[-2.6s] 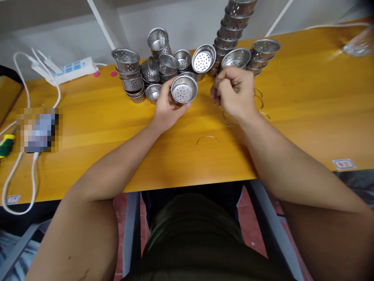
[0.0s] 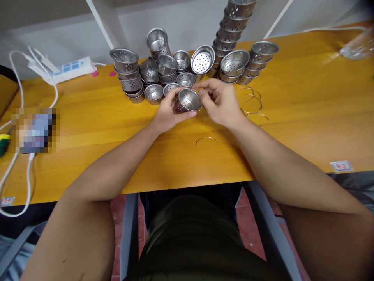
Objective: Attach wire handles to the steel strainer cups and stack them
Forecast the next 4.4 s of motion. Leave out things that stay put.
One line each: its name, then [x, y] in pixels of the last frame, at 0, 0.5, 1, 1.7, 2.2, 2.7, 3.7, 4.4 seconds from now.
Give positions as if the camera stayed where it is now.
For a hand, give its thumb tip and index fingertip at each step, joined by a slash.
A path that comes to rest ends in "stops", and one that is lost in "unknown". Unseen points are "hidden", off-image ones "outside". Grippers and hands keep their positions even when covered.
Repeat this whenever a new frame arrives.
curved wire handle: [198, 91] [193, 100] [190, 96] [189, 97] stops
left hand: [190, 118]/[187, 88] [194, 126]/[189, 87] [190, 112]/[185, 81] [191, 114]/[187, 82] [187, 111]/[186, 79] [189, 109]/[186, 78] stops
right hand: [194, 91]/[189, 91] [191, 98]/[187, 91] [186, 108]/[196, 106] [187, 115]/[193, 113] [186, 113]/[190, 114] [186, 111]/[187, 114] [183, 116]/[187, 113] [182, 116]/[188, 113]

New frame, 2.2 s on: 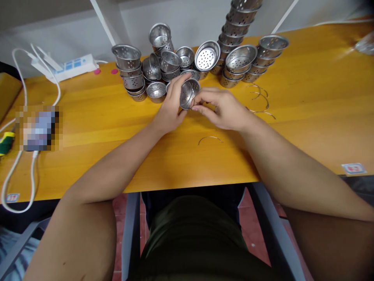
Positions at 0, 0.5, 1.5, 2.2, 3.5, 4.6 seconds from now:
perforated steel strainer cup: [189, 94] [188, 94] [189, 94] [188, 94] [190, 95] [207, 85]
left hand: [191, 109]/[190, 76] [192, 107]/[190, 75] [194, 107]/[190, 75] [194, 107]/[190, 76] [200, 109]/[194, 77] [196, 125]/[203, 121]
right hand: [189, 111]/[193, 112] [189, 109]/[190, 112] [186, 114]/[190, 111] [186, 115]/[191, 111] [190, 108]/[191, 100] [202, 90]/[213, 88]

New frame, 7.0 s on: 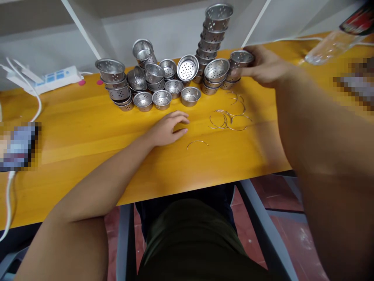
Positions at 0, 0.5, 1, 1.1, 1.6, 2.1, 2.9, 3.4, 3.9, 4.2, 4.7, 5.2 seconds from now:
short stack of steel strainer cups: [237, 67] [264, 39] [184, 112] [185, 112] [186, 114] [184, 115] [205, 110] stops
perforated steel strainer cup: hidden hidden hidden hidden hidden hidden [177, 111] [182, 115] [185, 120] [185, 120] [192, 120] [185, 126]
perforated steel strainer cup: hidden hidden hidden hidden hidden hidden hidden hidden [175, 122] [175, 121] [175, 118] [164, 101]
left hand: [185, 130]/[188, 126] [185, 129]/[189, 120] [190, 131]/[182, 103] [190, 131]/[183, 106] [194, 130]/[188, 112] [189, 129]/[184, 114] [186, 125]/[179, 100] [187, 136]/[183, 102] [189, 141]/[186, 118] [189, 141]/[187, 120] [187, 136]/[182, 113] [180, 110]/[160, 86]
right hand: [226, 72]/[238, 57] [236, 70]/[272, 22] [170, 129]/[174, 100] [170, 129]/[174, 100] [178, 129]/[179, 101] [176, 124]/[178, 104] [194, 119]/[194, 99] [181, 127]/[177, 98] [171, 132]/[172, 109] [171, 132]/[170, 109] [178, 134]/[171, 107] [180, 140]/[170, 118]

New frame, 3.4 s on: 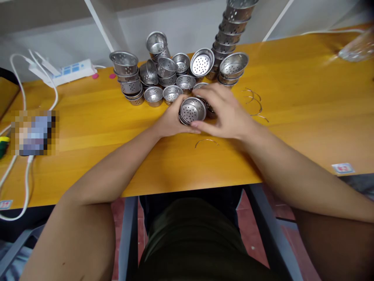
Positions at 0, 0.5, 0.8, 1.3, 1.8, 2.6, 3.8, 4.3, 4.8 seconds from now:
perforated steel strainer cup: [192, 111] [195, 116] [195, 116] [203, 116] [195, 123] [189, 119] stops
perforated steel strainer cup: hidden [184, 118] [184, 117] [185, 114] [174, 95] [175, 84] [175, 89] stops
curved wire handle: [206, 140] [206, 140] [206, 140] [206, 140] [206, 140] [206, 140] [202, 141] [204, 130] [205, 116]
left hand: [196, 134]/[194, 97] [198, 138]/[196, 114] [197, 139]/[197, 117] [196, 133]/[192, 109] [190, 105]/[171, 80] [183, 99]/[170, 68] [176, 101]/[171, 81] [175, 97]/[168, 81] [187, 104]/[175, 79]
right hand: [190, 123]/[189, 93] [179, 128]/[182, 105] [180, 128]/[180, 104] [187, 130]/[182, 102] [188, 136]/[180, 113] [206, 140]/[211, 137] [207, 138]/[208, 142] [203, 135]/[212, 135] [197, 123]/[205, 123]

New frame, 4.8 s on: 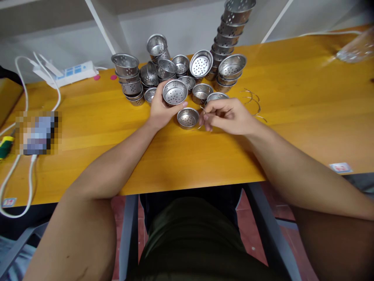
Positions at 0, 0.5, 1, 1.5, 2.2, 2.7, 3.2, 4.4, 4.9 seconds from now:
curved wire handle: [202, 116] [209, 115] [208, 108] [207, 102] [187, 84] [177, 87] [178, 88] [182, 95] [179, 88]
left hand: [186, 105]/[175, 81] [187, 105]/[172, 83] [186, 106]/[173, 81] [189, 107]/[177, 85] [187, 107]/[170, 88] [188, 108]/[167, 89] [190, 113]/[170, 88] [189, 112]/[167, 85] [188, 110]/[171, 89]
right hand: [196, 124]/[204, 123] [203, 103]/[217, 111] [203, 101]/[204, 108] [202, 102]/[206, 100] [184, 92]/[187, 89] [171, 94]/[179, 93] [171, 93]/[177, 92] [181, 115]/[186, 105] [175, 103]/[182, 98]

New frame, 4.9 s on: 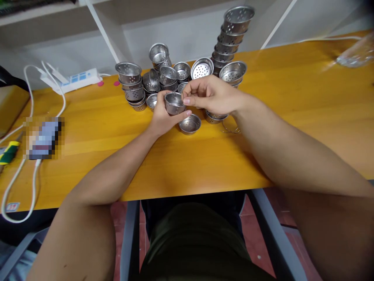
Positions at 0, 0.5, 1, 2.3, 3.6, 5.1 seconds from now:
perforated steel strainer cup: [175, 104] [173, 103] [174, 103] [173, 99] [275, 22] [248, 76]
left hand: [190, 115]/[172, 94] [189, 111]/[171, 90] [190, 111]/[171, 91] [184, 110]/[167, 86] [182, 106]/[174, 87] [194, 131]/[192, 103]
right hand: [177, 110]/[184, 104] [168, 107]/[180, 101] [172, 109]/[180, 102] [172, 103]/[177, 93] [287, 15]/[297, 13] [241, 118]/[241, 118]

